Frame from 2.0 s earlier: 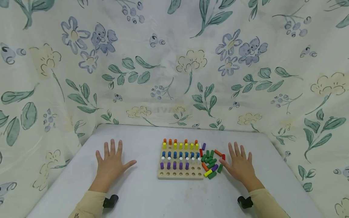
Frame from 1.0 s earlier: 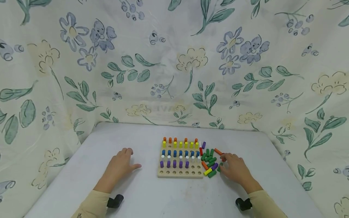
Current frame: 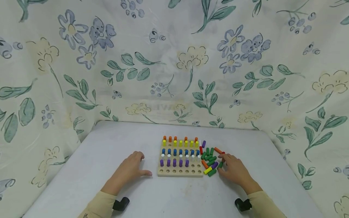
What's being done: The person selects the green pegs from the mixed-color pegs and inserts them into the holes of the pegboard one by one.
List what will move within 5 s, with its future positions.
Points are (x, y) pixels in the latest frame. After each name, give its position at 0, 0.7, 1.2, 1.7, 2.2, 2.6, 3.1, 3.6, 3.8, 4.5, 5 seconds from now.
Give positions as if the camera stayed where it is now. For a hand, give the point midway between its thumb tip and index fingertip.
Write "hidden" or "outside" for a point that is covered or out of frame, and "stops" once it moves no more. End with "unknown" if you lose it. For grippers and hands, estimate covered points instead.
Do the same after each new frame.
green wooden peg: (221, 165) (221, 163) (221, 164) (221, 165) (221, 164) (222, 164) (221, 164) (221, 164) (220, 164) (216, 164) (212, 165)
left hand: (140, 165) (147, 164) (149, 163) (152, 164) (152, 164) unknown
right hand: (209, 162) (209, 161) (212, 159) (212, 158) (212, 158) (212, 161) (212, 162) (211, 161) (210, 161) (205, 163) (202, 163)

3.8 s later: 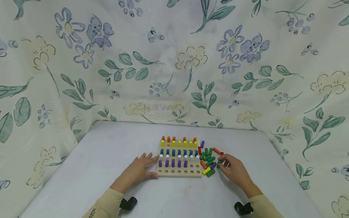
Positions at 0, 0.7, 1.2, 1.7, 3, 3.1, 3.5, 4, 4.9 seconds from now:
green wooden peg: (219, 164) (215, 165) (211, 165) (207, 166) (196, 167) (195, 167) (191, 168) (188, 168) (181, 168)
right hand: (209, 162) (204, 163) (201, 164) (197, 165) (186, 166) (184, 166) (182, 166) (179, 166) (171, 166)

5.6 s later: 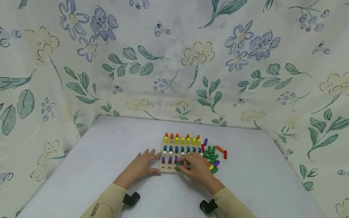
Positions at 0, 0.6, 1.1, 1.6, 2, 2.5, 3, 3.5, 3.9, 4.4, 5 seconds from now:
green wooden peg: (179, 165) (174, 165) (170, 165) (165, 166) stops
right hand: (169, 164) (164, 163) (161, 162) (157, 163) (155, 163) (154, 163) (155, 162) (158, 161) (160, 162) (163, 161) (168, 162)

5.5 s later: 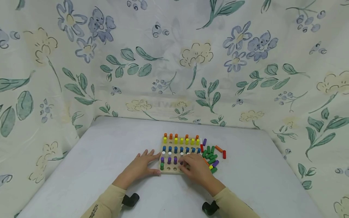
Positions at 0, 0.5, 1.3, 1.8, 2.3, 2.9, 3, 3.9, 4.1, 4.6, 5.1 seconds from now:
right hand: (170, 164) (173, 163) (179, 163) (182, 163) (187, 165) (190, 166) (191, 166) (199, 167) stops

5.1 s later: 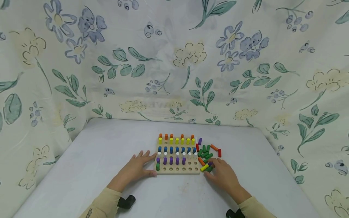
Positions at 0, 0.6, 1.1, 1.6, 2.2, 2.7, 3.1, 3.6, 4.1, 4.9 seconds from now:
green wooden peg: (209, 170) (210, 170) (211, 169) (211, 168) (211, 168) (210, 169) (207, 168) (202, 168) (201, 168) (195, 169)
right hand: (197, 167) (198, 164) (200, 163) (200, 164) (199, 167) (198, 168) (195, 167) (191, 167) (189, 167) (185, 167)

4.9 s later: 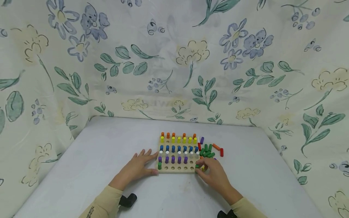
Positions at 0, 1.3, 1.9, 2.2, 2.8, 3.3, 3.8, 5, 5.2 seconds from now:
green wooden peg: (197, 168) (189, 167) (186, 167) (184, 167) (180, 167) (176, 167) (172, 166) (167, 166) (167, 166)
right hand: (186, 166) (178, 166) (176, 166) (174, 166) (170, 165) (166, 165) (162, 164) (157, 165) (157, 164)

